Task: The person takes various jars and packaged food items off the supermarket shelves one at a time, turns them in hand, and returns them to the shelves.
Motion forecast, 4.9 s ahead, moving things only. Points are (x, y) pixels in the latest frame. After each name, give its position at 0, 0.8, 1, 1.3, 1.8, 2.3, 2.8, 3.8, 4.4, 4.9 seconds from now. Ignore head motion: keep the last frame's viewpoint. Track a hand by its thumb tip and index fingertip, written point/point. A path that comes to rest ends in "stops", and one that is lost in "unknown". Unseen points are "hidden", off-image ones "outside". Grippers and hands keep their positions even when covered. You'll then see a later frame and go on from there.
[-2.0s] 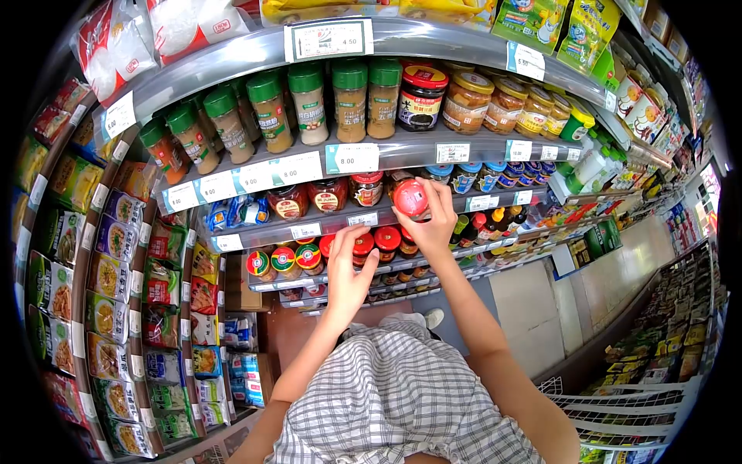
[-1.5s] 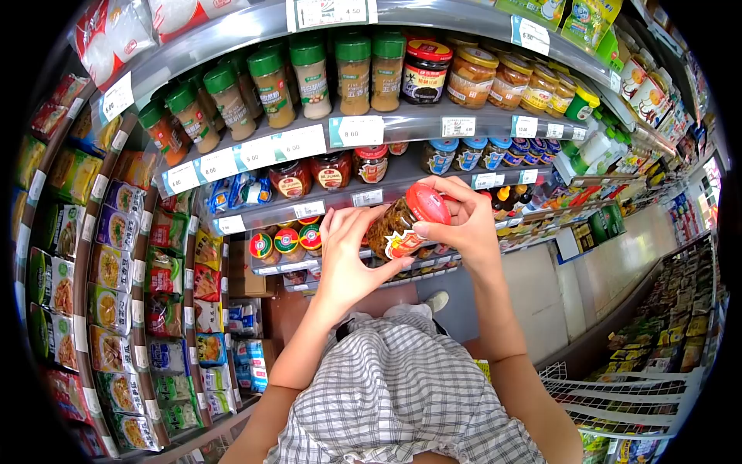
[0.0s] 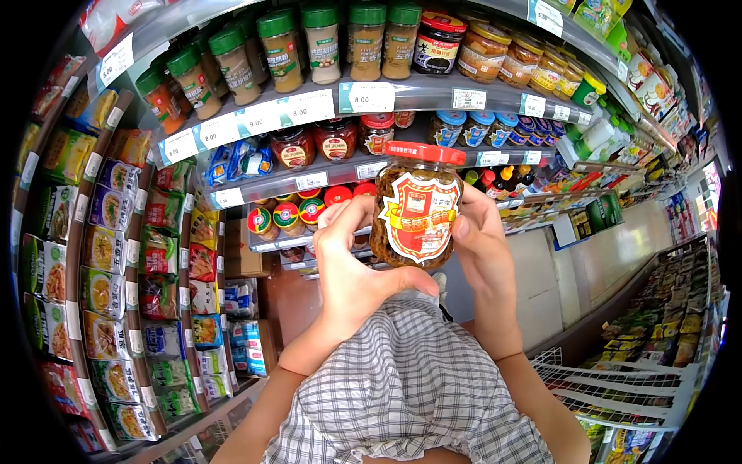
red-lidded jar of dark pickle with shield label: (417, 206) (405, 213) (398, 219) (410, 233) (439, 240) (438, 238) (427, 242) (424, 247) (421, 251) (424, 254)
left hand: (442, 288)/(384, 215) (424, 263)/(379, 220) (407, 257)/(368, 218) (412, 266)/(388, 217) (425, 285)/(405, 210) (431, 288)/(404, 228) (430, 290)/(378, 249) (422, 300)/(377, 272) (419, 306)/(374, 280) (420, 309)/(375, 279)
right hand: (451, 224)/(423, 171) (438, 235)/(410, 178) (427, 218)/(416, 173) (431, 217)/(430, 194) (456, 237)/(460, 204) (467, 239)/(458, 190) (475, 223)/(431, 177) (483, 225)/(419, 174) (484, 228)/(417, 177) (488, 233)/(420, 179)

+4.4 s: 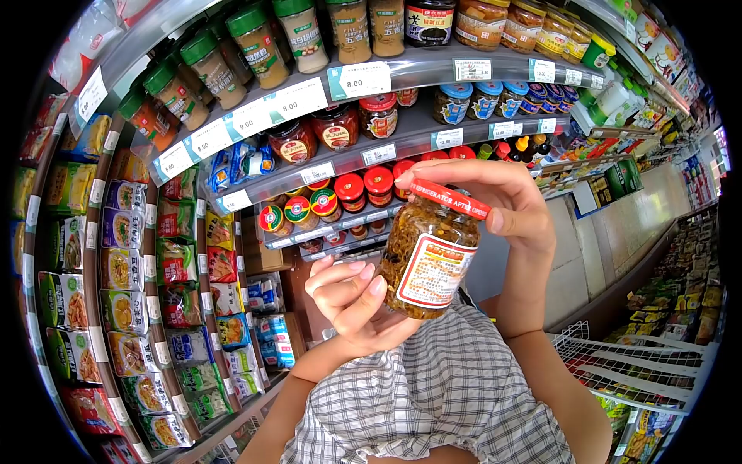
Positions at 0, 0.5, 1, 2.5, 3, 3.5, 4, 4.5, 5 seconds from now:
red-lidded jar of dark pickle with shield label: (431, 249) (434, 252) (430, 249) (421, 236) (424, 240) (433, 199) (439, 207) (443, 186) (440, 127)
left hand: (435, 303)/(380, 287) (437, 306)/(382, 285) (434, 304)/(374, 283) (369, 219)/(411, 200) (370, 226)/(414, 200) (407, 237)/(403, 189) (450, 248)/(406, 194) (448, 225)/(412, 177) (442, 188)/(430, 140)
right hand: (500, 223)/(420, 165) (504, 228)/(424, 167) (499, 228)/(419, 165) (414, 278)/(420, 197) (424, 282)/(417, 204) (430, 196)/(429, 161) (444, 196)/(433, 166) (450, 199)/(453, 153) (441, 146)/(448, 102)

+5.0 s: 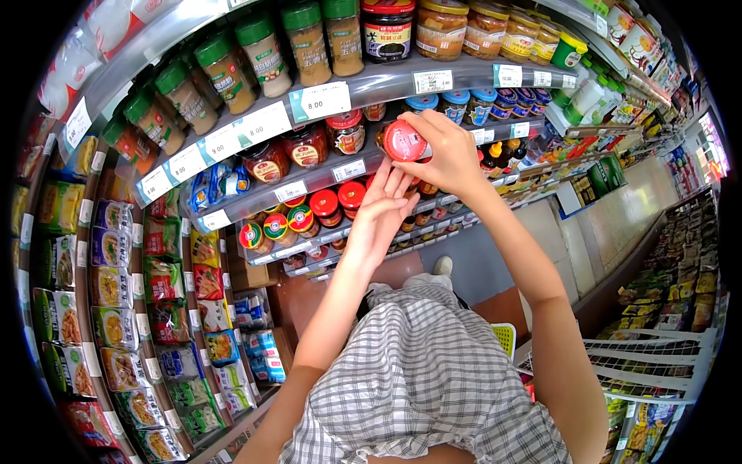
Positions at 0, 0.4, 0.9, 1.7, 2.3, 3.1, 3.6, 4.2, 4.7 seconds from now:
red-lidded jar of dark pickle with shield label: (401, 140) (394, 130) (387, 122) (383, 125) (382, 124) (386, 118) stops
left hand: (404, 200)/(394, 154) (390, 188)/(395, 140) (377, 179)/(390, 138) (381, 193)/(399, 166) (381, 193)/(401, 172) (373, 199)/(392, 178) (353, 206)/(373, 181) (326, 215)/(345, 192) (312, 225)/(330, 202)
right hand: (403, 159)/(407, 115) (399, 150)/(400, 108) (388, 141)/(390, 103) (385, 121)/(388, 105) (377, 117)/(382, 100) (363, 141)/(364, 112) (331, 130)/(340, 114) (296, 152)/(306, 122) (283, 141)/(305, 123)

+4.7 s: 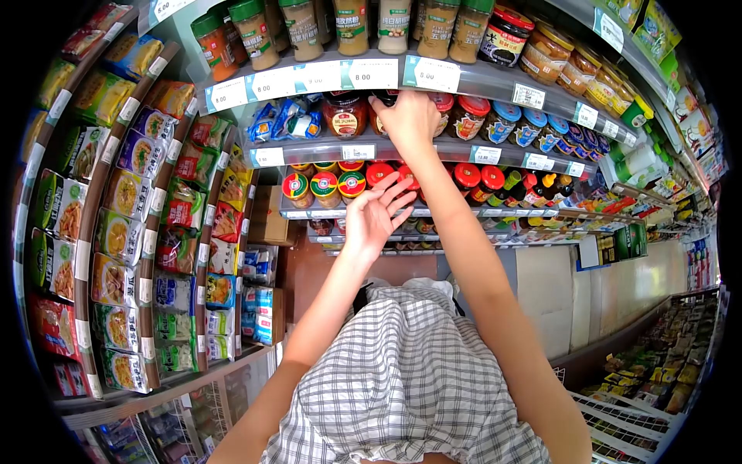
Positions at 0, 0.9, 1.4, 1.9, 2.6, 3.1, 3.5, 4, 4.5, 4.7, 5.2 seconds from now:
black-lidded jar of red chili sauce: (386, 116) (394, 121) (413, 155) (444, 184) (446, 202) (415, 178) (416, 174) (412, 184) (430, 219) (424, 231) (427, 205)
left hand: (379, 188)/(398, 173) (362, 164)/(384, 139) (410, 200)/(366, 146) (438, 235)/(393, 173) (447, 262)/(402, 186) (413, 228)/(396, 175) (414, 238)/(396, 167) (396, 223)/(399, 171) (365, 250)/(428, 188) (362, 258)/(423, 199) (422, 258)/(347, 187)
right hand: (372, 100)/(398, 92) (382, 134)/(411, 98) (411, 155)/(440, 99) (492, 181)/(473, 94) (476, 229)/(490, 100) (427, 226)/(444, 131) (436, 218)/(443, 130) (447, 211)/(448, 126) (484, 265)/(410, 133) (431, 286)/(411, 173) (407, 225)/(433, 141)

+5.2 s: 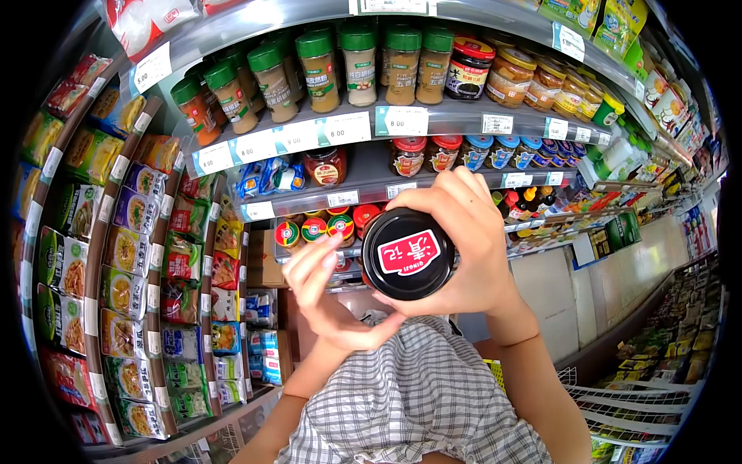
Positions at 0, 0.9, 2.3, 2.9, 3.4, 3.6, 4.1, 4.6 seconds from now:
black-lidded jar of red chili sauce: (407, 255) (400, 263) (412, 294) (413, 301) (406, 279) (411, 274) (416, 295) (395, 246)
left hand: (408, 302)/(333, 256) (417, 309)/(384, 232) (400, 328)/(391, 244) (405, 334)/(393, 249) (428, 310)/(388, 248) (424, 332)/(374, 224) (432, 323)/(398, 255) (413, 264)/(366, 226)
right hand: (390, 278)/(402, 208) (416, 255)/(399, 203) (424, 245)/(402, 231) (427, 252)/(404, 236) (390, 280)/(413, 230) (406, 280)/(412, 221) (448, 316)/(413, 260) (395, 254)/(408, 198)

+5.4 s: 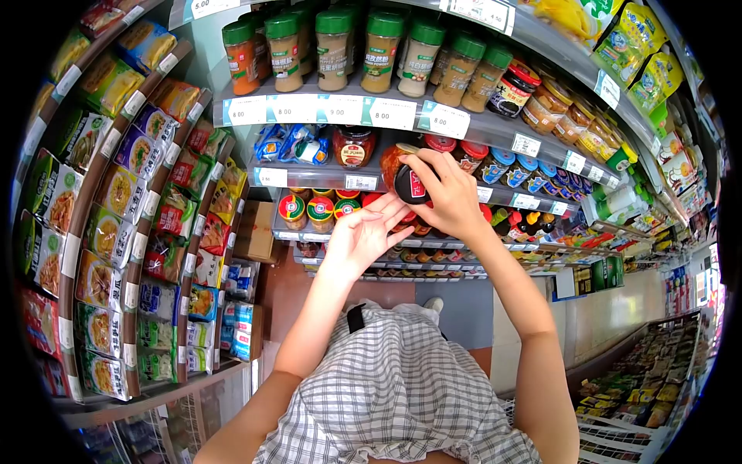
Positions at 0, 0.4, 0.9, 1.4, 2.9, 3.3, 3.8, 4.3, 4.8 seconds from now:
black-lidded jar of red chili sauce: (405, 175) (404, 160) (399, 152) stops
small blue and clear packet with green logo: hidden hidden hidden hidden (275, 142) (276, 139) (296, 144) (306, 197) (379, 244)
left hand: (376, 212)/(404, 190) (374, 198)/(402, 174) (368, 192)/(400, 172) (374, 196)/(407, 179) (324, 161)/(285, 136) (284, 144)/(279, 146) (267, 141)/(273, 146) (282, 178)/(284, 189) (352, 213)/(349, 219)
right hand: (413, 196)/(407, 156) (410, 181)/(403, 144) (402, 173)/(398, 132) (395, 152)/(399, 127) (369, 212)/(366, 178) (379, 234)/(378, 203) (383, 240)/(383, 210) (365, 226)/(371, 194) (392, 202)/(385, 202)

